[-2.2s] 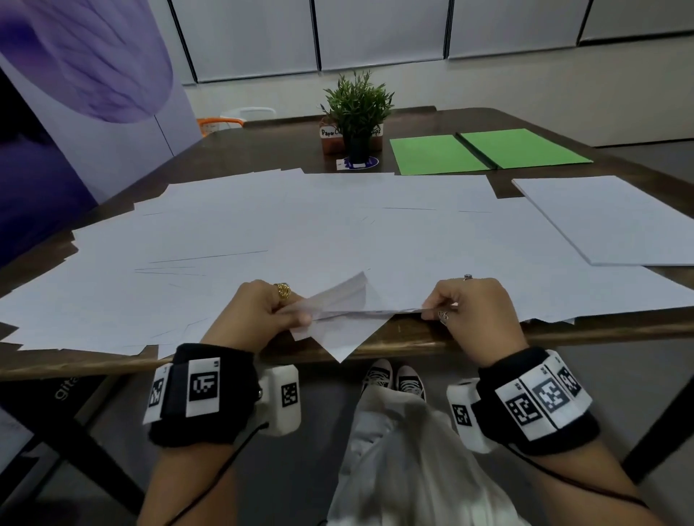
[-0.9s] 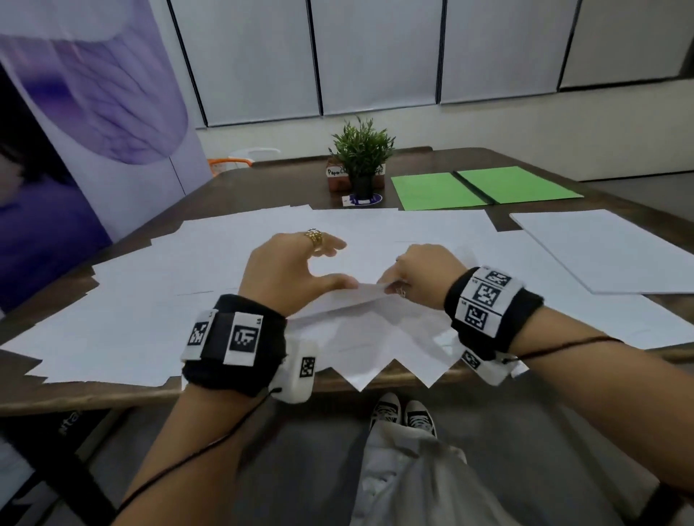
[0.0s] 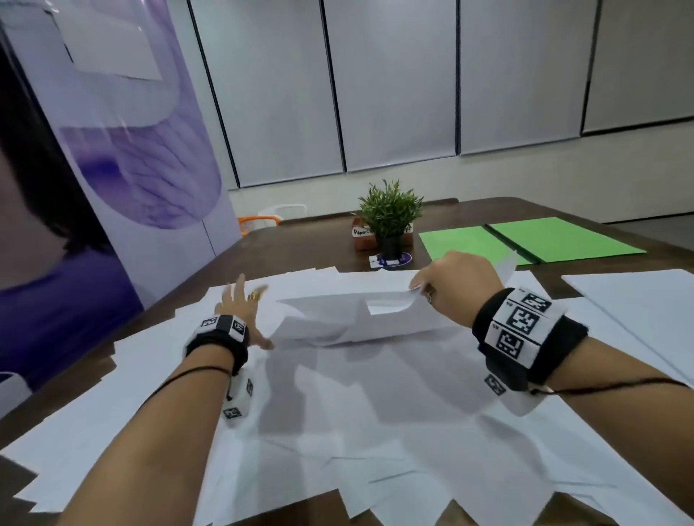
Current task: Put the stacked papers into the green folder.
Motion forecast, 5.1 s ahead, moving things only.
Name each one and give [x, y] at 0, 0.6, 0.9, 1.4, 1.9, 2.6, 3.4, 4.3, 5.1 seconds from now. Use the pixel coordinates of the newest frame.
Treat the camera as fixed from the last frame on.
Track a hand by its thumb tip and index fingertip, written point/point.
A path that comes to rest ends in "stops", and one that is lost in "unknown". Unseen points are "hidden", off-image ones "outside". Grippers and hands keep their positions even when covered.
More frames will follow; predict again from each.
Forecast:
bunch of white paper sheets: [352, 309] [354, 327] [351, 342] [355, 324] [417, 350] [456, 359] [476, 357] [481, 401] [512, 352]
left hand: [270, 347]/[261, 287] [281, 351]/[278, 335] [280, 339]/[275, 336] [291, 321]/[290, 321] [350, 356]/[353, 355] [404, 351]/[413, 275] [407, 358]/[436, 300] [403, 430]/[399, 419] [391, 390]/[409, 377]
right hand: [430, 279]/[406, 284] [426, 308]/[424, 314] [426, 330]/[428, 345] [423, 309]/[408, 315] [497, 354]/[477, 362] [525, 357]/[516, 350] [510, 346]/[512, 340] [519, 401]/[521, 382] [601, 242]/[529, 294]

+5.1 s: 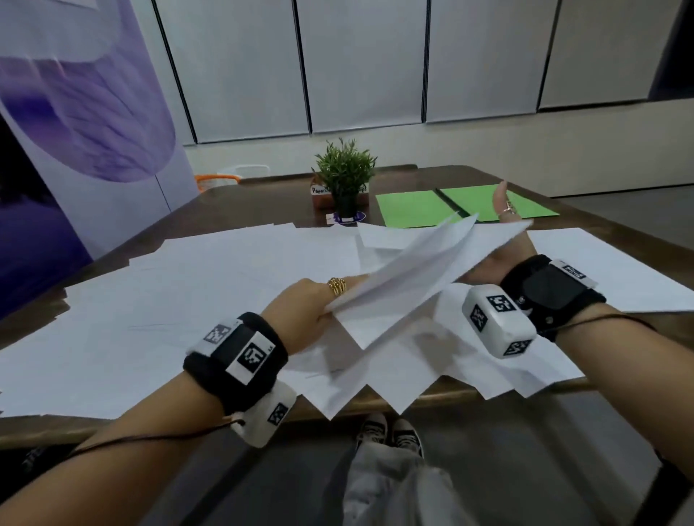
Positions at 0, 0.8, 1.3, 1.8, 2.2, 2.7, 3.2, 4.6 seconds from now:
bunch of white paper sheets: [418, 273] [353, 264] [363, 273] [379, 322] [370, 318] [375, 325] [384, 256] [404, 181]
left hand: [324, 307]/[340, 299] [265, 267]/[230, 269] [274, 259]/[279, 258] [256, 292]/[263, 304] [284, 298]/[287, 294] [298, 265]/[306, 259] [284, 212]/[294, 244] [315, 163]/[307, 160]
right hand: [486, 186]/[432, 227] [442, 258]/[434, 229] [435, 267]/[431, 268] [438, 310]/[428, 296] [417, 292]/[418, 291] [414, 289]/[409, 272] [424, 257]/[421, 230] [456, 193]/[460, 166]

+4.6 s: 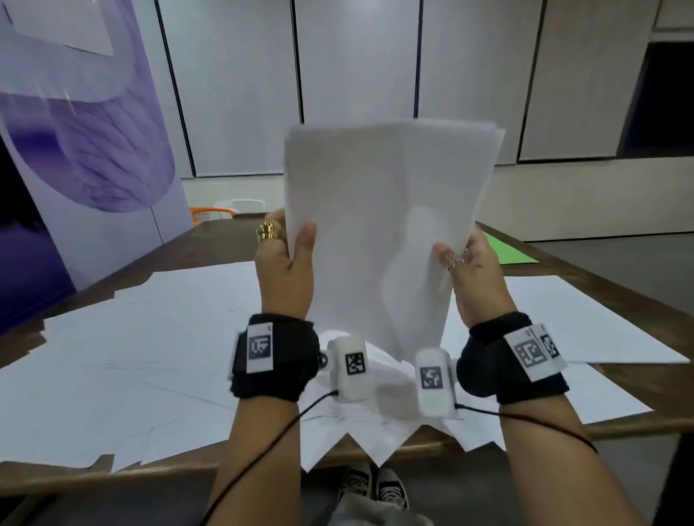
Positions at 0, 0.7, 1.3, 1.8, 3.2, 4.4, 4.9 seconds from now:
bunch of white paper sheets: [385, 239] [370, 263] [379, 261] [464, 247] [552, 318] stops
bunch of white paper sheets: hidden hidden hidden hidden [387, 365] [368, 372] [377, 371]
left hand: [304, 217]/[298, 213] [312, 270]/[294, 253] [320, 299]/[314, 287] [420, 273]/[407, 266] [337, 394]/[319, 345] [313, 333]/[300, 294] [331, 326]/[306, 307]
right hand: [435, 247]/[438, 223] [421, 272]/[431, 249] [441, 301]/[440, 272] [551, 301]/[541, 283] [449, 353]/[467, 350] [412, 324]/[421, 328] [409, 306]/[415, 318]

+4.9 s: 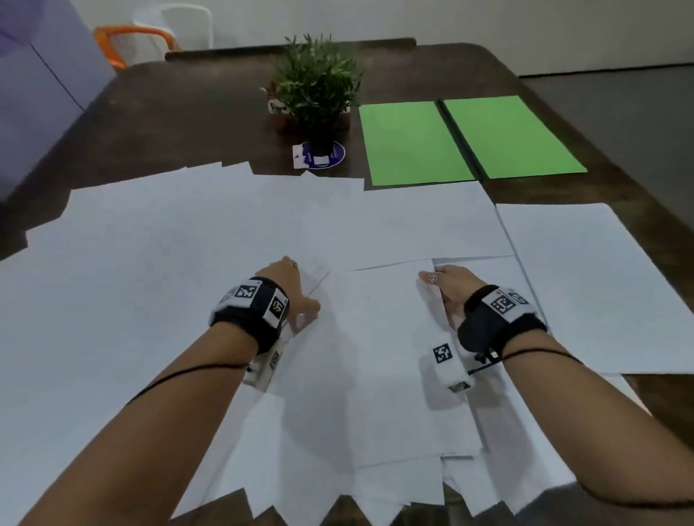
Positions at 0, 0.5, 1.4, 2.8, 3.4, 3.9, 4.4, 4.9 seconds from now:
bunch of white paper sheets: [374, 358] [374, 317] [394, 320] [263, 305] [279, 293] [284, 292] [280, 289] [284, 286]
left hand: [319, 306]/[285, 269] [283, 301]/[285, 267] [380, 366]/[367, 355] [209, 367]/[215, 308] [193, 274]/[188, 232] [202, 255]/[192, 216] [204, 258]/[187, 221] [209, 246]/[209, 214]
right hand: [418, 274]/[422, 280] [443, 250]/[443, 254] [406, 332]/[420, 331] [289, 305]/[319, 286] [335, 296]/[362, 295] [336, 295]/[353, 288] [335, 290]/[353, 284] [332, 292]/[352, 291]

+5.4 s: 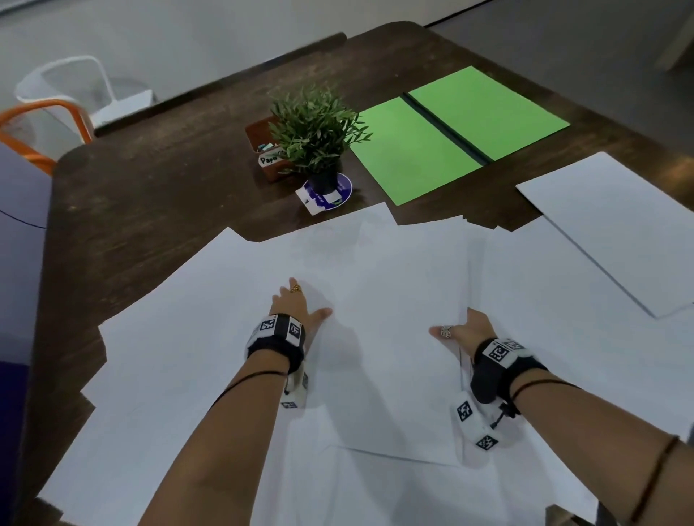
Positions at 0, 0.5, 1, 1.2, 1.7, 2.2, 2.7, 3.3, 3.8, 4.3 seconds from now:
bunch of white paper sheets: [390, 336] [393, 337] [422, 331] [409, 330] [431, 278] [465, 342] [493, 334] [622, 149] [595, 215] [580, 202]
left hand: [328, 309]/[286, 279] [306, 297]/[298, 288] [429, 309]/[416, 285] [384, 349]/[342, 302] [370, 322]/[334, 336] [392, 332]/[381, 337] [421, 328]/[406, 319] [565, 234]/[504, 227] [503, 234]/[480, 225] [498, 243]/[460, 243]
right hand: [431, 329]/[440, 315] [430, 330]/[438, 317] [459, 279]/[432, 310] [432, 295]/[443, 301] [484, 311]/[495, 298] [517, 312]/[511, 309] [534, 284]/[518, 276] [616, 199]/[630, 165] [588, 207]/[609, 173] [585, 208]/[601, 152]

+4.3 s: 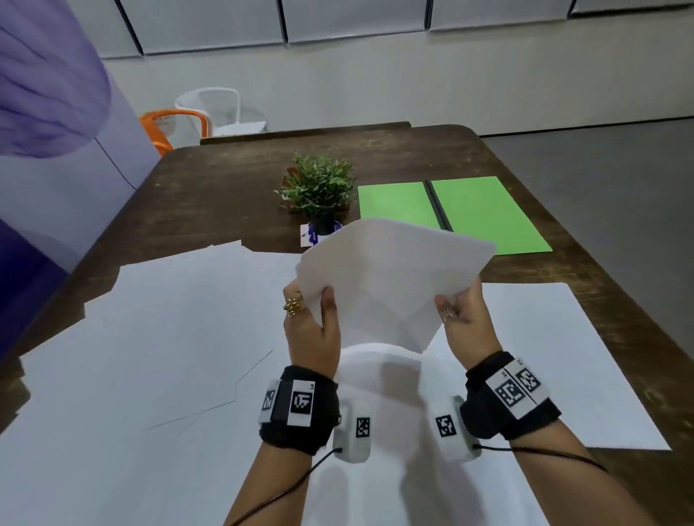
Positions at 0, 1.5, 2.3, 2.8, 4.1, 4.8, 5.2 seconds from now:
bunch of white paper sheets: [388, 284] [602, 344] [625, 377] stops
bunch of white paper sheets: hidden hidden [395, 420] [379, 415] [389, 349] [415, 322] [421, 265]
left hand: [326, 291]/[308, 284] [525, 384]/[492, 358] [400, 458]/[362, 397] [399, 474]/[364, 404] [347, 298]/[315, 258] [361, 254]/[358, 253] [335, 276]/[281, 240]
right hand: [436, 301]/[447, 261] [615, 376]/[632, 357] [423, 404]/[426, 398] [400, 407]/[416, 397] [466, 346]/[452, 323] [459, 311]/[461, 309] [487, 274]/[487, 279]

